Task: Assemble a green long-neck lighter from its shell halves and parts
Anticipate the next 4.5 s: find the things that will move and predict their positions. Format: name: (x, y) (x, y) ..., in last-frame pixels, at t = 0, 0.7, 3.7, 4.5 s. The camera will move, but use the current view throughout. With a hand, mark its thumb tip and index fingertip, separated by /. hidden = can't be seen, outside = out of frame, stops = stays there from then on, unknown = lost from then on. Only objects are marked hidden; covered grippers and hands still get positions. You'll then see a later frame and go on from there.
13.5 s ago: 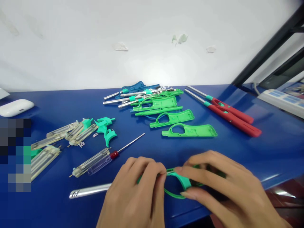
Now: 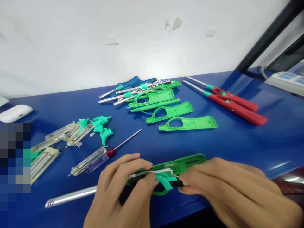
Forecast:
teal plastic trigger: (165, 181) (158, 181) (166, 180) (173, 187)
black piezo igniter: (178, 183) (178, 184) (182, 181) (187, 189)
left hand: (140, 179)/(155, 178) (134, 177)/(148, 177) (144, 175)/(156, 177) (145, 175)/(162, 178)
right hand: (211, 189)/(184, 189) (201, 181)/(189, 186) (199, 181)/(191, 184) (196, 196)/(194, 200)

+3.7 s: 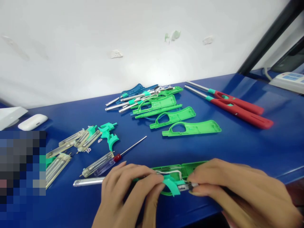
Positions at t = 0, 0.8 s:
teal plastic trigger: (171, 185) (178, 193)
black piezo igniter: (187, 186) (192, 195)
left hand: (150, 181)/(161, 182) (151, 181)/(168, 184)
right hand: (203, 187)/(196, 190) (201, 201)/(200, 206)

